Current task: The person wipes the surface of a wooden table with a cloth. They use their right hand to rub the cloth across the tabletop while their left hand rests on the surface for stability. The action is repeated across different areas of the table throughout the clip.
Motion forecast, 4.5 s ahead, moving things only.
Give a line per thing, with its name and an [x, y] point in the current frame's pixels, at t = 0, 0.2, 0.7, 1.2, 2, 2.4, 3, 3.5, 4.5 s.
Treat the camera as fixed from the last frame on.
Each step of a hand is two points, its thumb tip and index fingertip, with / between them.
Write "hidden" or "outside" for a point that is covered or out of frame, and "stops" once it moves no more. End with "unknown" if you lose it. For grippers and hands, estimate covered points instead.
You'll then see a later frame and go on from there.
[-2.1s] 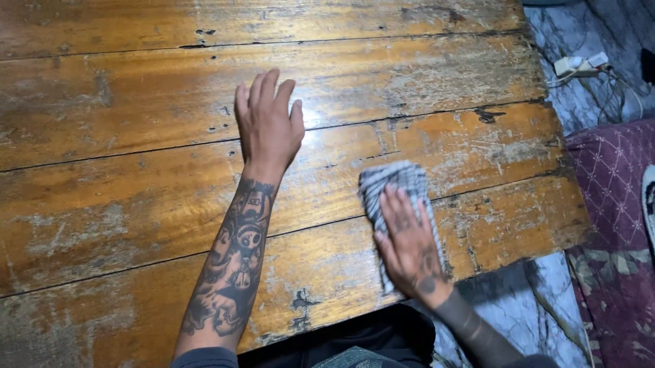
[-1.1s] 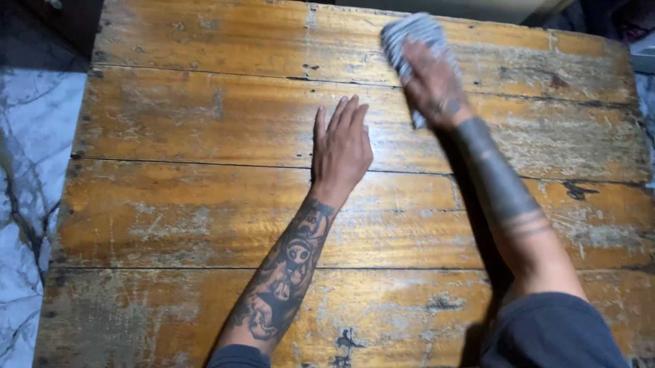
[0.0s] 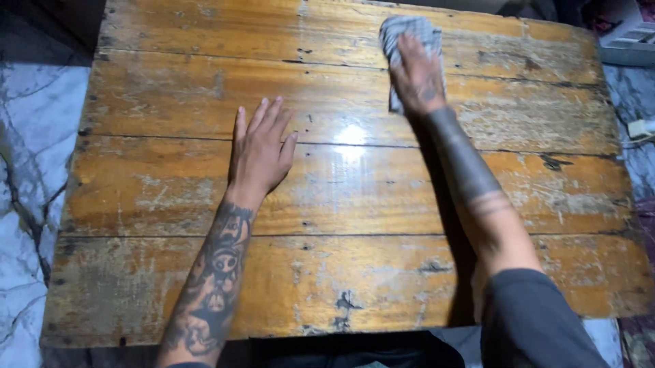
gray and white checkered cloth: [412, 57] [407, 26] [373, 203] [340, 199] [301, 90] [319, 269] [319, 29] [248, 105] [267, 13]
left hand: [296, 134]/[294, 111] [295, 129]/[289, 102] [289, 125]/[275, 99] [270, 133]/[253, 105] [246, 119]/[249, 103] [234, 122]/[237, 113] [183, 154]/[179, 129] [181, 146]/[177, 122] [141, 145]/[107, 129]
right hand: [392, 63]/[398, 37] [388, 31]/[391, 5] [358, 231]/[351, 191] [326, 217]/[318, 183] [297, 114]/[288, 82] [311, 300]/[297, 261] [300, 41]/[299, 11] [248, 129]/[233, 96] [257, 31]/[249, 2]

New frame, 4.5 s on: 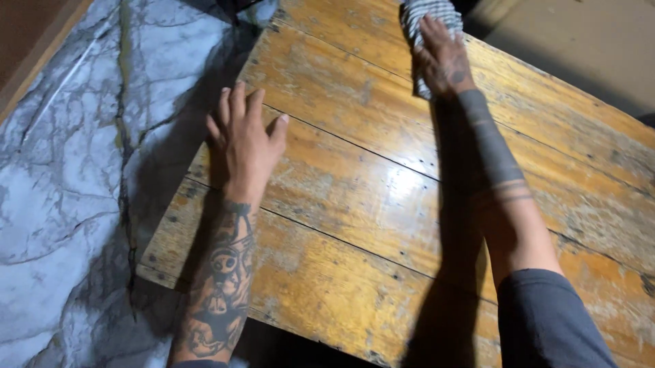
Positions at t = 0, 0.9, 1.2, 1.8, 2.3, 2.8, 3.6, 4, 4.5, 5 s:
gray and white checkered cloth: [431, 37] [302, 254] [366, 81] [337, 38] [306, 256] [354, 34] [219, 166] [217, 281] [298, 26] [347, 33]
left hand: [284, 118]/[261, 92] [249, 117]/[249, 110] [241, 142]/[245, 118] [222, 128]/[231, 101] [196, 133]/[209, 110] [200, 128]/[206, 123] [75, 151]/[100, 143] [151, 199]/[156, 183] [240, 182]/[246, 153] [209, 172]/[221, 159]
right hand: [415, 49]/[418, 21] [299, 291]/[279, 251] [353, 100]/[352, 64] [321, 22]/[314, 44] [305, 294]/[279, 259] [334, 44]/[335, 15] [226, 205]/[187, 164] [223, 315]/[183, 294] [278, 46]/[273, 12] [319, 49]/[327, 17]

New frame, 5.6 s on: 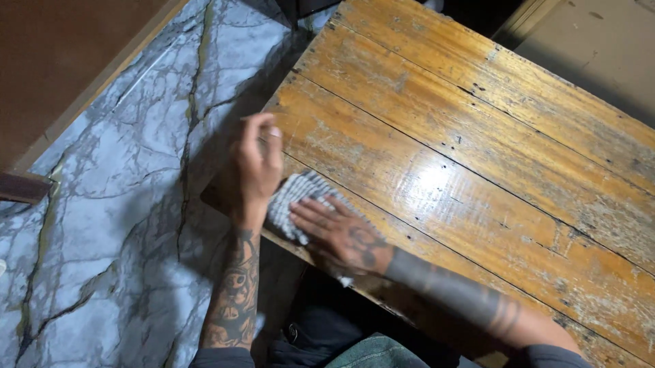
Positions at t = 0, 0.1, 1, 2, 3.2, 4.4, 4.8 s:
gray and white checkered cloth: [309, 213] [334, 189] [413, 55] [408, 59] [377, 220] [387, 195] [416, 226]
left hand: [274, 131]/[275, 119] [306, 137]/[306, 119] [310, 131]/[303, 102] [363, 150]/[362, 119] [362, 128]/[363, 103] [379, 112]/[380, 100] [407, 143]/[408, 124]
right hand: [307, 247]/[288, 215] [329, 220]/[312, 185] [395, 55]/[397, 44] [390, 66]/[395, 41] [379, 253]/[360, 218] [378, 221]/[374, 184] [405, 253]/[400, 220]

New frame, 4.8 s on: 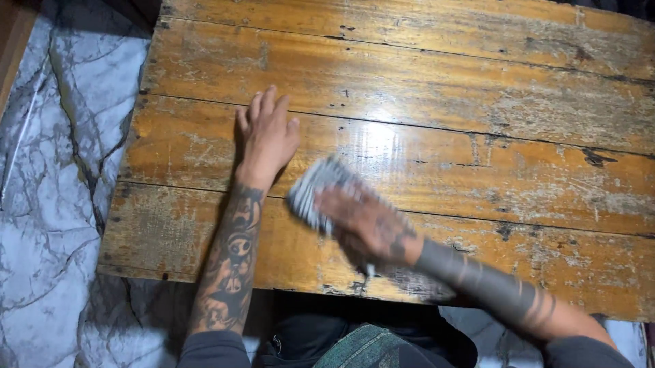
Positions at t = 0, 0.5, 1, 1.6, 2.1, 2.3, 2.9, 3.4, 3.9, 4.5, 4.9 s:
gray and white checkered cloth: [334, 204] [326, 7] [345, 87] [361, 188] [333, 5] [367, 5] [340, 242] [365, 70] [412, 13] [358, 176] [360, 175]
left hand: [294, 123]/[288, 102] [303, 105]/[297, 86] [296, 97]/[299, 81] [297, 102]/[304, 83] [305, 102]/[308, 84] [306, 101]/[309, 84] [315, 110]/[314, 89] [327, 91]/[324, 69] [335, 92]/[330, 70] [326, 96]/[327, 73] [329, 98]/[328, 74]
right hand: [334, 235]/[315, 205] [312, 19]/outside [330, 104]/[326, 72] [357, 214]/[340, 183] [317, 13]/outside [343, 5]/outside [338, 276]/[319, 239] [350, 86]/[347, 56] [391, 21]/outside [347, 206]/[335, 175] [349, 204]/[338, 173]

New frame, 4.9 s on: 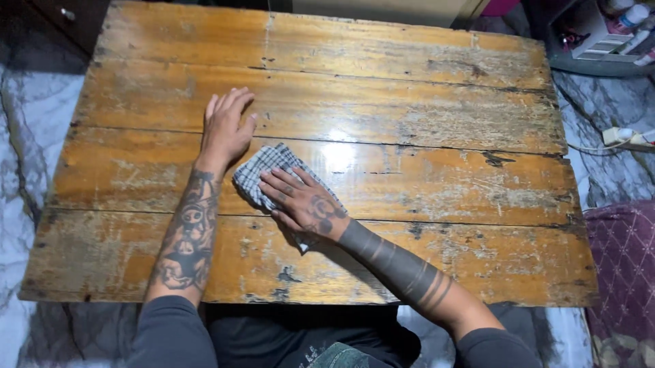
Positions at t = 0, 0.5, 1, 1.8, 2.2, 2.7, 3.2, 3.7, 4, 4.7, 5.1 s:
gray and white checkered cloth: [279, 186] [282, 186] [286, 175] [320, 155] [343, 162] [326, 202] [359, 176] [376, 208] [412, 189] [483, 211] [354, 243]
left hand: [255, 118]/[253, 97] [257, 118]/[254, 99] [260, 117]/[258, 98] [254, 114]/[254, 98] [254, 121]/[255, 105] [249, 118]/[253, 107] [252, 126]/[256, 114] [251, 130]/[256, 118] [251, 133]/[256, 118] [289, 150]/[292, 132] [342, 180]/[343, 162]
right hand: [271, 214]/[257, 186] [274, 214]/[260, 185] [279, 202]/[266, 176] [307, 173]/[306, 153] [314, 177]/[326, 148] [310, 225]/[310, 193] [337, 187]/[349, 157] [358, 223]/[365, 193] [389, 202]/[402, 169] [451, 210]/[467, 193] [344, 269]/[339, 238]

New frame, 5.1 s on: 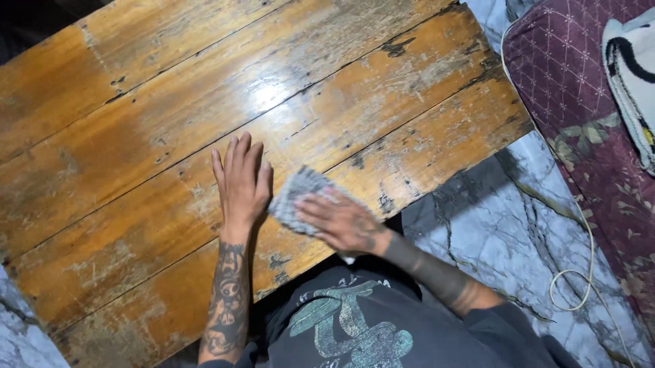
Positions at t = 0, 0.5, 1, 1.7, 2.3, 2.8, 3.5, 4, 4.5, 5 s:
gray and white checkered cloth: [312, 206] [376, 154] [346, 157] [327, 188] [429, 119] [422, 140] [489, 84] [459, 47] [432, 55] [172, 213]
left hand: [269, 162]/[260, 143] [275, 162]/[263, 141] [271, 163]/[262, 143] [271, 161]/[260, 143] [264, 165]/[255, 146] [266, 164]/[259, 149] [270, 162]/[263, 145] [266, 166]/[260, 149] [213, 220]/[210, 203] [113, 301]/[89, 291]
right hand: [316, 232]/[297, 211] [350, 171]/[357, 132] [336, 176]/[328, 145] [319, 217]/[301, 182] [399, 138]/[413, 106] [397, 155]/[406, 131] [460, 87]/[477, 60] [425, 56]/[442, 25] [401, 64]/[418, 33] [180, 237]/[152, 214]

